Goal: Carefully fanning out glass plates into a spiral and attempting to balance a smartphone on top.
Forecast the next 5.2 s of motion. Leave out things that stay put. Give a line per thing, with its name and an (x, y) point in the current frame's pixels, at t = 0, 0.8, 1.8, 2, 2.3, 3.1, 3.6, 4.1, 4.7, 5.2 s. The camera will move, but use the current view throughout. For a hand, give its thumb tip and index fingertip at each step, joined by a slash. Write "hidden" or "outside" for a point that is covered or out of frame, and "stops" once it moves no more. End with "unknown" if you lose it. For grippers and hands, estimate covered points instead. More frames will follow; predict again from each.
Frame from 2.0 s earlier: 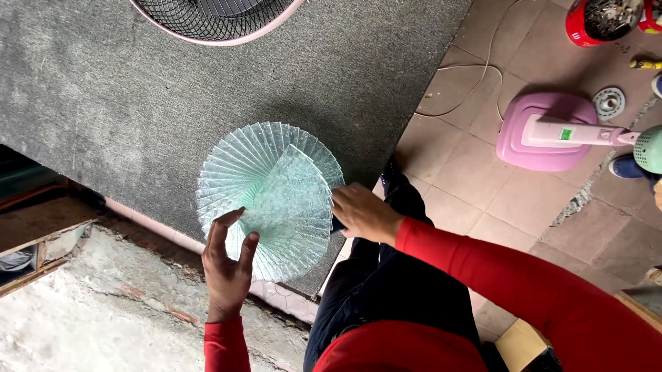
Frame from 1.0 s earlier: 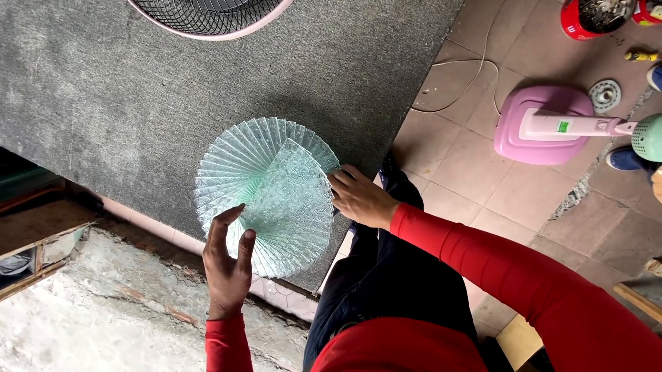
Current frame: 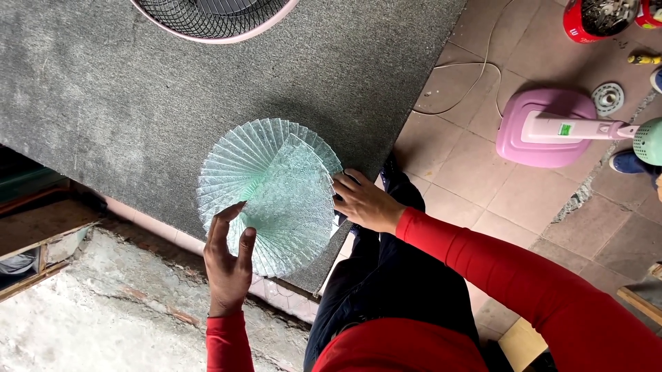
spiral stack of clear glass plates: (270, 196) (258, 190) (262, 202) (259, 202) (251, 206) (267, 205) (285, 203) (252, 188) (217, 173) (195, 156)
dark phone-like glass slab: hidden hidden (358, 213) (375, 166) (351, 71) (357, 69) stops
left hand: (250, 227)/(243, 205) (262, 241)/(242, 219) (274, 229)/(250, 206) (261, 223)/(248, 204) (243, 222)/(247, 209) (211, 240)/(227, 216) (222, 256)/(238, 248) (197, 248)/(211, 241) (210, 238)/(196, 229) (185, 168)/(168, 152)
right hand: (347, 210)/(342, 204) (327, 206)/(324, 201) (367, 221)/(351, 192) (395, 175)/(383, 138) (368, 87)/(369, 48) (281, 143)/(304, 120) (296, 144)/(307, 141) (266, 125)/(262, 123) (195, 108)/(209, 110) (205, 104)/(231, 96)

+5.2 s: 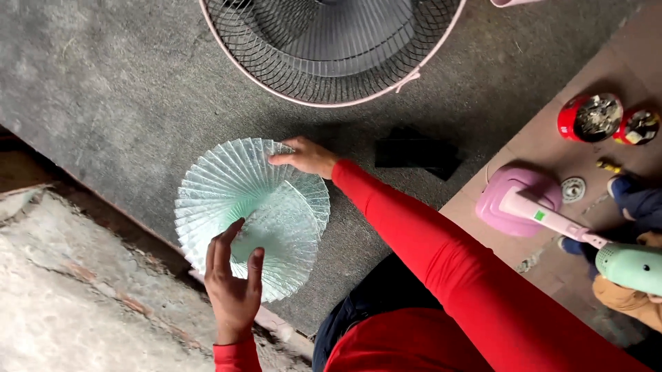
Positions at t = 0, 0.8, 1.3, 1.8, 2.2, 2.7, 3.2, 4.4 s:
spiral stack of clear glass plates: (252, 217) (269, 236) (270, 245) (266, 243) (260, 243) (257, 243) (251, 240) (242, 236)
dark phone-like glass slab: (412, 153) (407, 158) (412, 166) (354, 162) (341, 165) (323, 175) stops
dark phone-like glass slab: hidden hidden (464, 195) (464, 195) (464, 195) (464, 195) (410, 180) (416, 166)
left hand: (259, 249)/(239, 223) (265, 256)/(251, 232) (254, 258)/(240, 238) (262, 261)/(246, 238) (263, 268)/(245, 241) (262, 268)/(245, 238) (258, 266)/(244, 239) (254, 253)/(240, 226)
right hand: (268, 159)/(282, 141) (420, 174)/(415, 135) (422, 182)/(422, 153) (368, 180)/(365, 151) (355, 179)/(345, 148) (380, 178)/(362, 149) (421, 178)/(413, 148) (428, 173)/(440, 132)

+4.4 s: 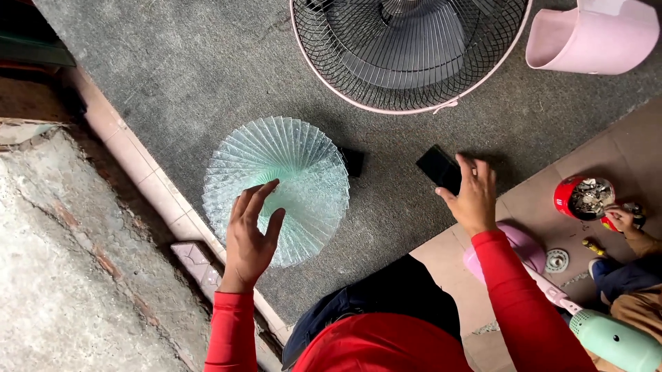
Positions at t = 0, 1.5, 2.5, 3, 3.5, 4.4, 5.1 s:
spiral stack of clear glass plates: (276, 190) (276, 189) (278, 192) (275, 199) (274, 200) (261, 212) (262, 219)
dark phone-like glass slab: (352, 162) (351, 179) (355, 178) (348, 184) (380, 168) (420, 185) (420, 185)
left hand: (281, 208)/(278, 180) (273, 222)/(271, 197) (280, 225)/(273, 197) (266, 241)/(258, 219) (265, 240)/(258, 217) (277, 222)/(268, 192) (276, 211)/(263, 197)
right hand: (440, 190)/(459, 155) (350, 190)/(343, 163) (353, 186)/(345, 167) (346, 196)/(341, 164) (392, 188)/(402, 159) (312, 215)/(319, 184) (314, 222)/(318, 195)

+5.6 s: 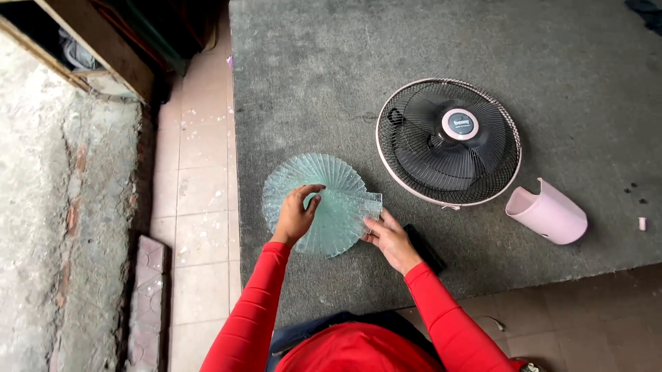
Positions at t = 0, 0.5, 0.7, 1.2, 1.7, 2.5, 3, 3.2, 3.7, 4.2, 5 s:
left hand: (318, 195)/(325, 187) (301, 211)/(298, 189) (283, 218)/(260, 200) (278, 222)/(275, 217) (280, 225)/(276, 221) (276, 228)/(274, 224) stops
right hand: (365, 219)/(368, 206) (361, 212)/(364, 195) (362, 213)/(363, 196) (363, 215)/(366, 205) (358, 222)/(363, 211) (355, 221)/(359, 213) (353, 221)/(358, 214) (352, 226)/(357, 220) (331, 244)/(337, 251) (331, 250)/(334, 249) (333, 249)/(335, 250)

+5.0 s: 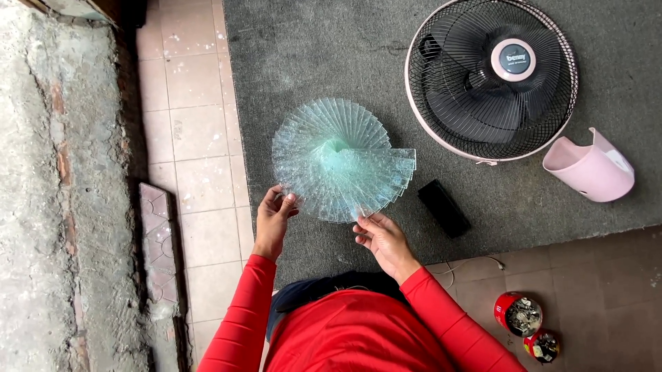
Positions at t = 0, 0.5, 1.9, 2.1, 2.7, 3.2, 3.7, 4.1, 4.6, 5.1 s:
spiral stack of clear glass plates: (336, 160) (335, 160) (365, 167) (361, 169) (362, 168) (352, 164) (342, 156) (343, 162) stops
left hand: (291, 193)/(287, 188) (291, 195)/(288, 191) (371, 166)/(370, 150) (363, 168)/(363, 152) (363, 169)/(358, 148) (352, 165)/(346, 140) (343, 143)/(336, 123) (346, 170)/(345, 141) (344, 176)/(346, 147) (342, 179)/(345, 149)
right hand: (357, 217)/(359, 217) (358, 217)/(358, 218) (361, 211)/(361, 200) (355, 217)/(356, 207) (389, 275)/(386, 267) (382, 281)/(379, 274) (384, 278)/(379, 275) (383, 274)/(380, 275) (381, 272)/(379, 275) (411, 243)/(410, 238)

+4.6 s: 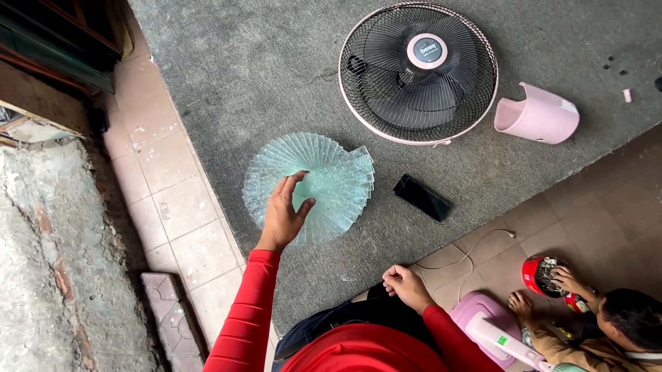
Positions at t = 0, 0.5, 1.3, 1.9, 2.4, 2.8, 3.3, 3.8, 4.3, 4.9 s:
dark phone-like glass slab: (423, 197) (423, 197) (416, 200) (358, 191) (323, 188) (325, 188) (326, 189) (328, 213) stops
left hand: (313, 199)/(305, 174) (313, 203)/(305, 175) (312, 204)/(305, 177) (289, 191)/(302, 170) (301, 190)/(297, 171) (308, 192)/(300, 176) (297, 186)/(300, 179) (275, 180)/(300, 174) (283, 179)/(301, 173) (293, 184)/(301, 173)
right hand: (387, 278)/(385, 281) (403, 240)/(401, 236) (416, 219)/(431, 200) (367, 209)/(367, 175) (335, 206)/(330, 175) (334, 209)/(333, 173) (337, 209)/(334, 176) (350, 221)/(328, 198) (352, 218)/(331, 196) (349, 220)/(335, 192)

